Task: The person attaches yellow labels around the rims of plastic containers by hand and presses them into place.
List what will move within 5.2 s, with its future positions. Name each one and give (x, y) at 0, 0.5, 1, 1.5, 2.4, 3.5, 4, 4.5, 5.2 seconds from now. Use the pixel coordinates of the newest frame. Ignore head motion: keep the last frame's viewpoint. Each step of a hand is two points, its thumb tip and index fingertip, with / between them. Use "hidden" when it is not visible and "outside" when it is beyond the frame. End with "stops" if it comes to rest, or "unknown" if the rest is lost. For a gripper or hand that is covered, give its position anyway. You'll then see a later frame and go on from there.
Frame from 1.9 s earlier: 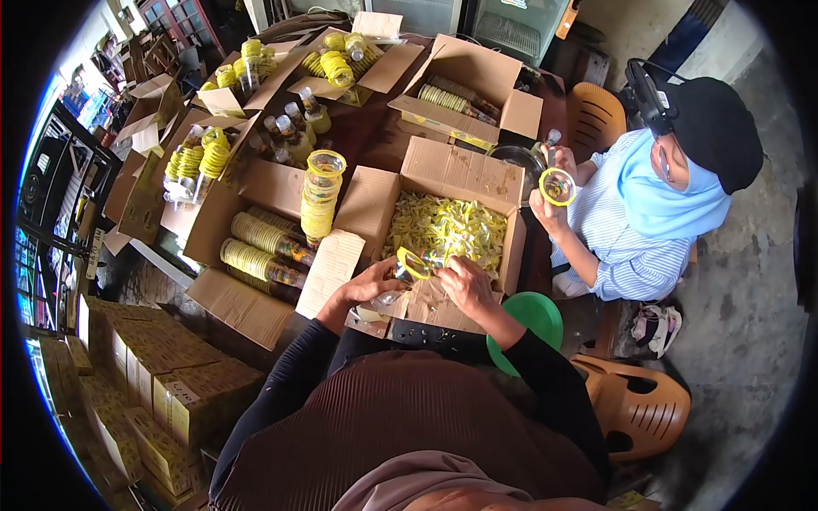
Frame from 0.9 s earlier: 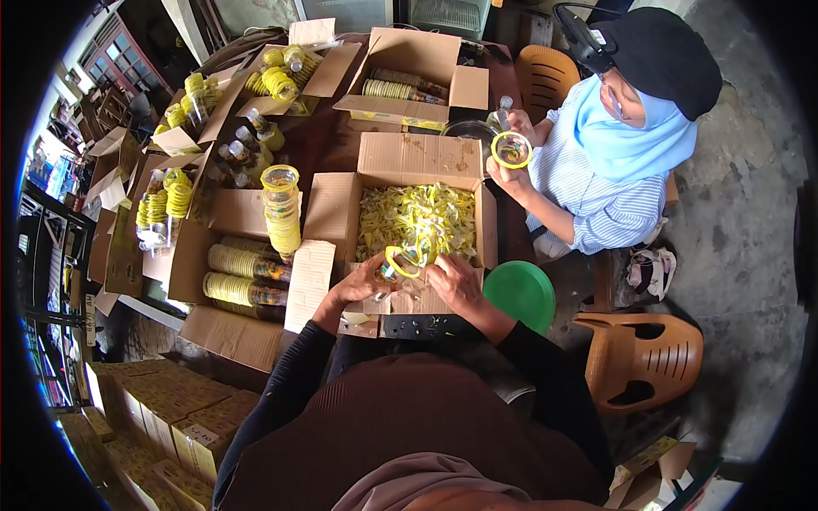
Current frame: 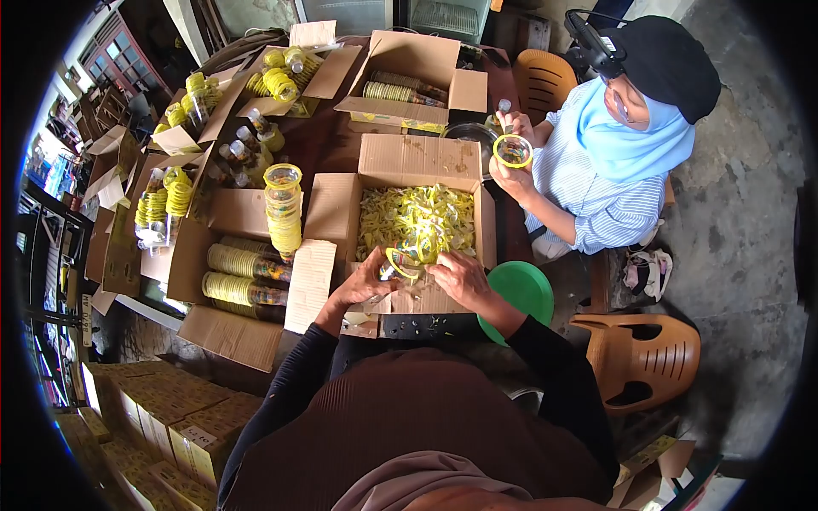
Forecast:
clear plastic cup with yellow rim: (396, 268) (399, 263) (393, 258) (395, 257) (399, 248) (390, 256) stops
small flat metal blade: (422, 266) (422, 263) (420, 258) (420, 258) (423, 250) (421, 264) (418, 263) (416, 257) (423, 249)
left hand: (399, 284)/(396, 243) (401, 278)/(399, 252) (396, 269)/(398, 249) (396, 270)/(395, 251) (399, 260)/(394, 237) (391, 264)/(381, 232) (395, 273)/(386, 249) (398, 274)/(391, 244) (395, 271)/(385, 240)
right hand: (434, 272)/(432, 267) (436, 269)/(432, 264) (427, 261)/(427, 256) (434, 263)/(430, 259) (433, 256)/(432, 252) (434, 271)/(429, 264) (431, 270)/(427, 263) (428, 263)/(427, 256) (432, 253)/(432, 248)

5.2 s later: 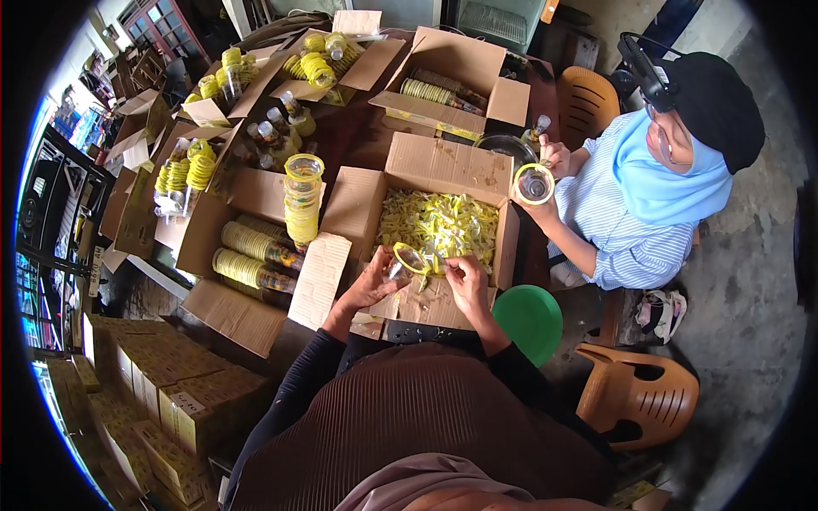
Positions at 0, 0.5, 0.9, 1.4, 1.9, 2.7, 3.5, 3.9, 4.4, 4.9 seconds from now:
clear plastic cup with yellow rim: (404, 263) (401, 263) (409, 271) (414, 276) (415, 269) (409, 268) stops
small flat metal blade: (438, 261) (429, 270) (445, 262) (442, 264) (464, 256) (443, 274) (434, 271) (435, 271) (436, 274) (445, 261)
left hand: (406, 279)/(401, 246) (409, 278)/(394, 245) (410, 281)/(402, 249) (426, 292)/(433, 265) (421, 280)/(410, 251) (422, 283)/(401, 248) (415, 281)/(392, 253) (417, 282)/(405, 251) (413, 288)/(412, 263) (416, 289)/(412, 260)
right hand: (447, 267)/(448, 261) (444, 276)/(439, 269) (449, 267)/(451, 255) (440, 276)/(446, 273) (462, 267)/(468, 266) (455, 275)/(453, 268) (450, 274)/(443, 267) (452, 279)/(443, 268) (451, 279)/(445, 273) (453, 270)/(455, 263)

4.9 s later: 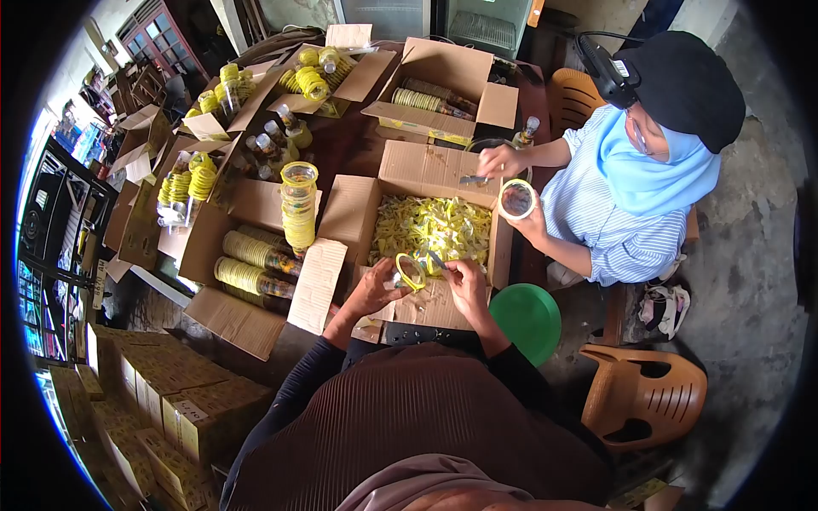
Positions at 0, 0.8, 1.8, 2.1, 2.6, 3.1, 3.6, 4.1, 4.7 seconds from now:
clear plastic cup with yellow rim: (401, 275) (399, 269) (388, 260) (390, 264) (395, 268) stops
small flat metal blade: (437, 261) (437, 259) (420, 266) (416, 277) (421, 272) (424, 272) (424, 268) (430, 265) (436, 264)
left hand: (409, 288)/(404, 261) (406, 278)/(394, 255) (397, 270)/(379, 242) (405, 275)/(383, 254) (413, 277)/(389, 258) (418, 280)/(400, 260) (413, 275)/(400, 257) (416, 276)/(405, 251) (415, 281)/(405, 253)
right hand: (445, 269)/(447, 263) (448, 265)/(449, 260) (426, 276)/(429, 268) (420, 281)/(420, 272) (426, 278)/(429, 270) (427, 277)/(428, 268) (430, 279)/(432, 270) (434, 274)/(438, 266) (442, 270)/(441, 261)

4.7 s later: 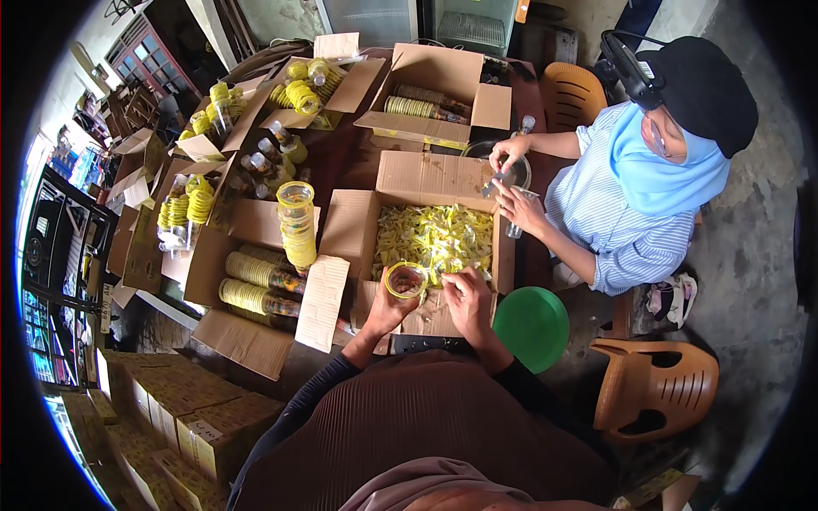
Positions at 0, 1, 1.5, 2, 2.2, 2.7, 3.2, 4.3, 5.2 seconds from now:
left hand: (420, 295)/(408, 267) (396, 303)/(403, 281) (407, 299)/(401, 267) (407, 298)/(394, 269) (414, 303)/(409, 276) (416, 299)/(411, 277) (422, 298)/(411, 270) (426, 285)/(399, 265) (427, 281)/(398, 266)
right hand: (446, 283)/(445, 274) (441, 285)/(436, 278) (445, 288)/(441, 280) (438, 290)/(435, 279) (440, 288)/(438, 279) (442, 289)/(442, 283) (449, 289)/(452, 281) (436, 298)/(436, 288) (438, 291)/(441, 281)

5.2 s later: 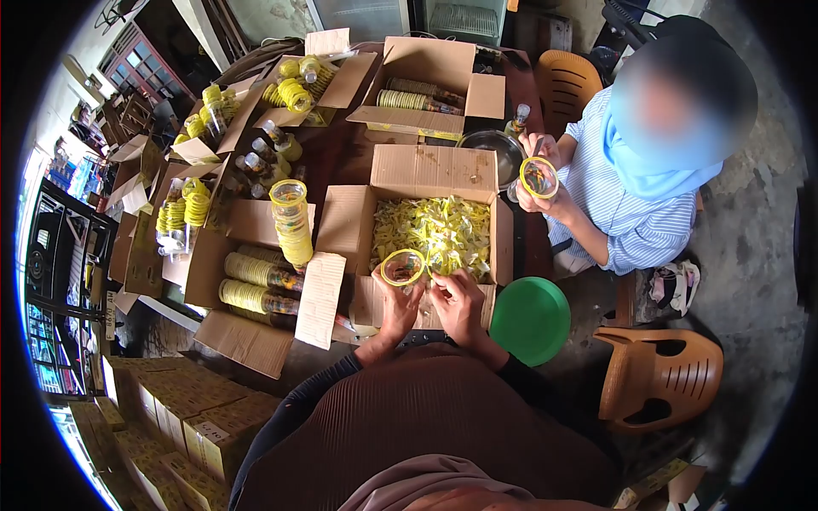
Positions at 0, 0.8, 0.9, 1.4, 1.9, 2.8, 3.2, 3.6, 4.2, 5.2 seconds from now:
clear plastic cup with yellow rim: (403, 270) (415, 277) (410, 273) (412, 277) (406, 276) (408, 283) (415, 288) (407, 273) (415, 282) (418, 293)
left hand: (422, 275)/(393, 260) (430, 289)/(409, 264) (427, 285)/(408, 260) (427, 289)/(410, 265) (422, 288)/(404, 262) (416, 286)/(405, 269) (424, 294)/(413, 274) (420, 285)/(404, 259) (428, 286)/(418, 270) (410, 274)/(422, 268)

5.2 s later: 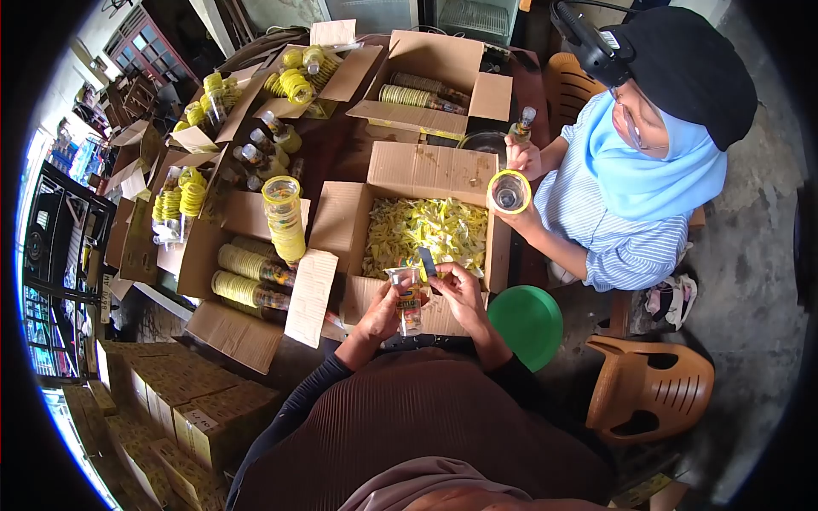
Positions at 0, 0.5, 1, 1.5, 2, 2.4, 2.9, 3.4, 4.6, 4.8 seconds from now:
clear plastic cup with yellow rim: (408, 298) (386, 274) (387, 279) (384, 286) (383, 289) (385, 287) (385, 284) (383, 284) (409, 288) (403, 284)
small flat metal blade: (427, 262) (438, 260) (419, 270) (420, 274) (413, 287) (417, 283) (414, 282) (416, 279) (432, 270) (428, 279)
left hand: (400, 279)/(413, 272) (399, 281)/(377, 254) (407, 288)/(379, 264) (400, 293)/(373, 263) (388, 295)/(387, 274) (393, 293)/(393, 278) (390, 290)/(389, 270) (394, 296)/(402, 282) (420, 297)/(405, 268) (412, 289)/(399, 265)
right hand: (429, 278)/(432, 270) (438, 276)/(439, 270) (423, 286)/(425, 278) (421, 290)/(422, 281) (424, 297)/(420, 288) (424, 292)/(422, 283) (423, 290)/(420, 279) (425, 292)/(427, 285) (436, 276)/(438, 267) (432, 289)/(433, 280)

